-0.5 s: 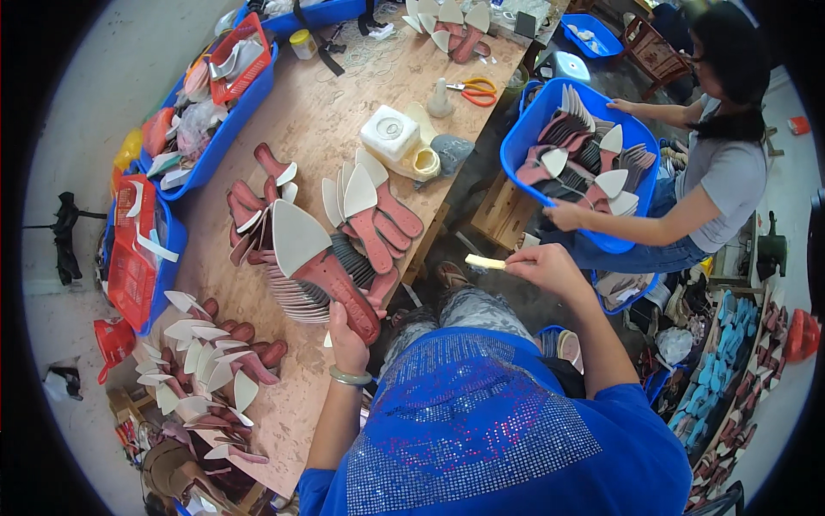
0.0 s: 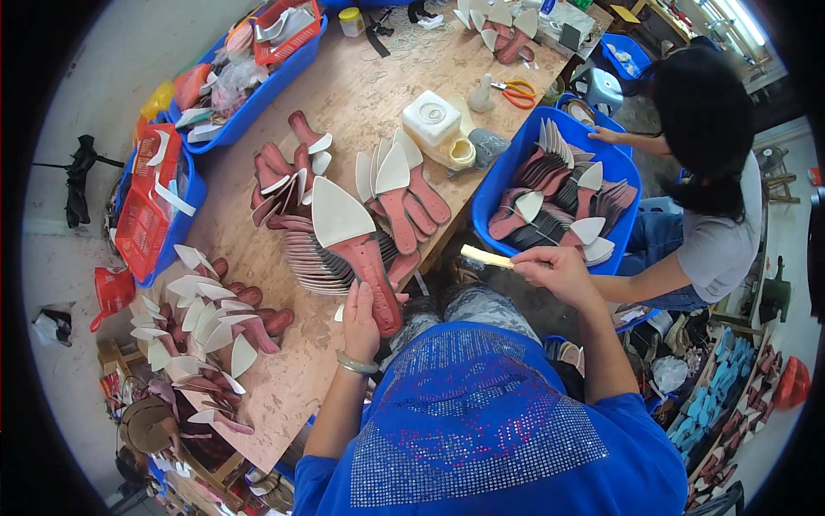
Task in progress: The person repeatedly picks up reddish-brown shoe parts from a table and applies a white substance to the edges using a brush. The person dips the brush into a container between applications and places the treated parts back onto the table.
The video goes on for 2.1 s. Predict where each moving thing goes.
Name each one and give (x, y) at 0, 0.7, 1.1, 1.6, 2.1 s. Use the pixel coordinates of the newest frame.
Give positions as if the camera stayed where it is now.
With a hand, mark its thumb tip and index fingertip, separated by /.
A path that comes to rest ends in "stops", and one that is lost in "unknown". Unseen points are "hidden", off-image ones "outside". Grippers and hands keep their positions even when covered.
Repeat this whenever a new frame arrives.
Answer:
reddish-brown insole with white pointed toe: (358, 253) (351, 274) (323, 307) (293, 352) (273, 334)
glue brush with cream handle: (491, 259) (441, 234) (376, 248) (358, 265) (369, 258)
left hand: (362, 284)/(380, 277) (357, 303)/(374, 293) (341, 331)/(342, 316) (306, 354)/(300, 350) (285, 340)/(279, 333)
right hand: (520, 269)/(516, 263) (476, 246)/(469, 237) (409, 247)/(402, 241) (386, 262)/(379, 256) (399, 261)/(394, 254)

